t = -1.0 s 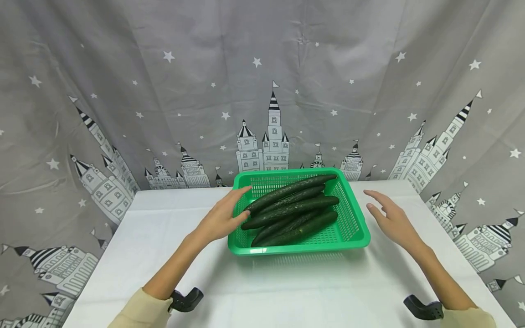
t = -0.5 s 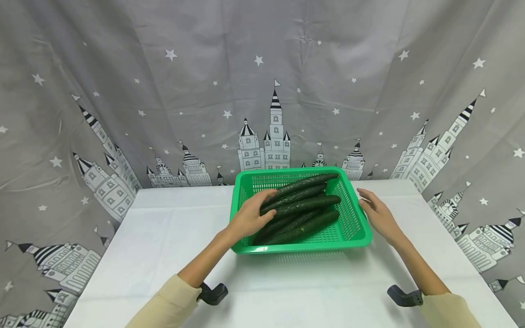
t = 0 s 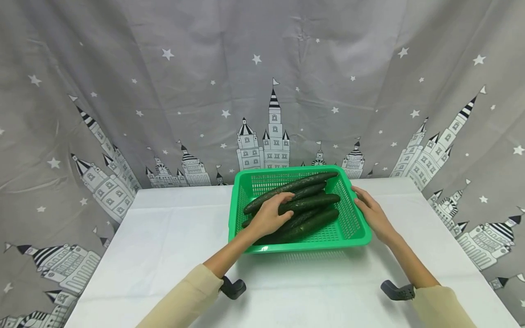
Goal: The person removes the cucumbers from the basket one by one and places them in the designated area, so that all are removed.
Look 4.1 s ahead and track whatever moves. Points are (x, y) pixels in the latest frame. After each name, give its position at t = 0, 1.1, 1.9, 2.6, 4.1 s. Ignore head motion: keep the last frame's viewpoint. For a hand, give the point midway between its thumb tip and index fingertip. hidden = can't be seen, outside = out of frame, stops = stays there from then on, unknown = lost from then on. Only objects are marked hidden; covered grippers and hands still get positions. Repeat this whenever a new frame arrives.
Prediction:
dark green cucumber: (293, 207) (292, 205) (291, 205) (298, 201) (229, 175)
left hand: (284, 203) (295, 200) (296, 203) (298, 200) (228, 160)

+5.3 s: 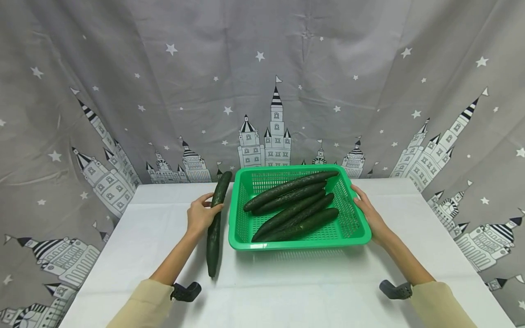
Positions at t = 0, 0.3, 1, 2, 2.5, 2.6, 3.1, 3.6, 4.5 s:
left hand: (209, 198) (211, 201) (212, 204) (211, 206) (206, 201) (205, 196) (237, 172) (275, 174) (282, 182)

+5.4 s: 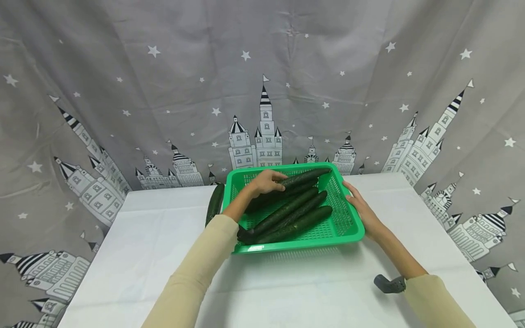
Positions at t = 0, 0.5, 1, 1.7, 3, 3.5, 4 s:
dark green cucumber: (283, 185) (279, 173) (256, 161) (202, 190) (196, 230) stops
left hand: (277, 182) (275, 170) (252, 157) (200, 176) (190, 214) stops

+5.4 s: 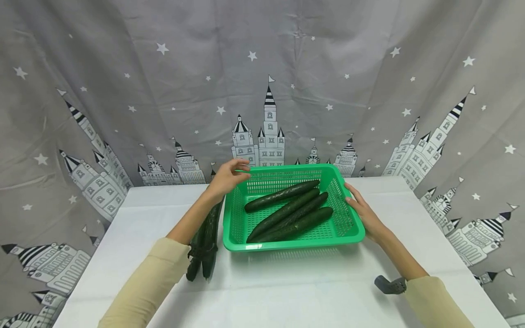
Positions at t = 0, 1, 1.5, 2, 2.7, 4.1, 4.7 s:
dark green cucumber: (282, 194) (282, 194) (284, 193) (284, 188) (274, 175) (201, 201) (186, 222)
left hand: (241, 169) (280, 184) (280, 190) (280, 186) (272, 166) (199, 184) (182, 205)

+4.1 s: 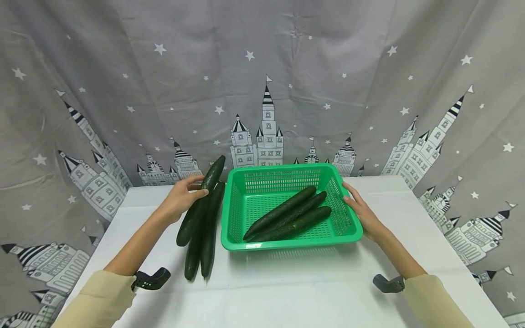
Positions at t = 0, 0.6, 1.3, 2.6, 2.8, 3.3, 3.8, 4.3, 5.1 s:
dark green cucumber: (199, 200) (184, 221) (185, 226) stops
left hand: (197, 184) (180, 205) (180, 210) (180, 215) (180, 215) (176, 212) (187, 187) (246, 173) (277, 190)

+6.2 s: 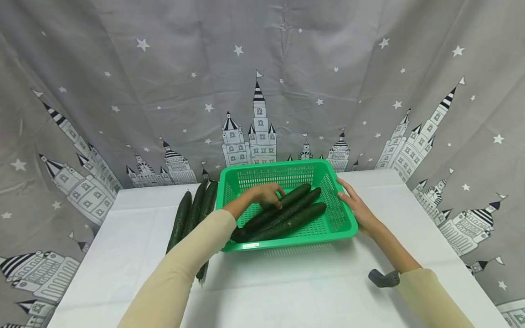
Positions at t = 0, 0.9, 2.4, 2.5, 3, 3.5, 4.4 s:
dark green cucumber: (275, 209) (263, 186) (161, 217) (158, 222) (156, 231) stops
left hand: (275, 201) (266, 179) (161, 198) (157, 201) (153, 212) (160, 213) (154, 212)

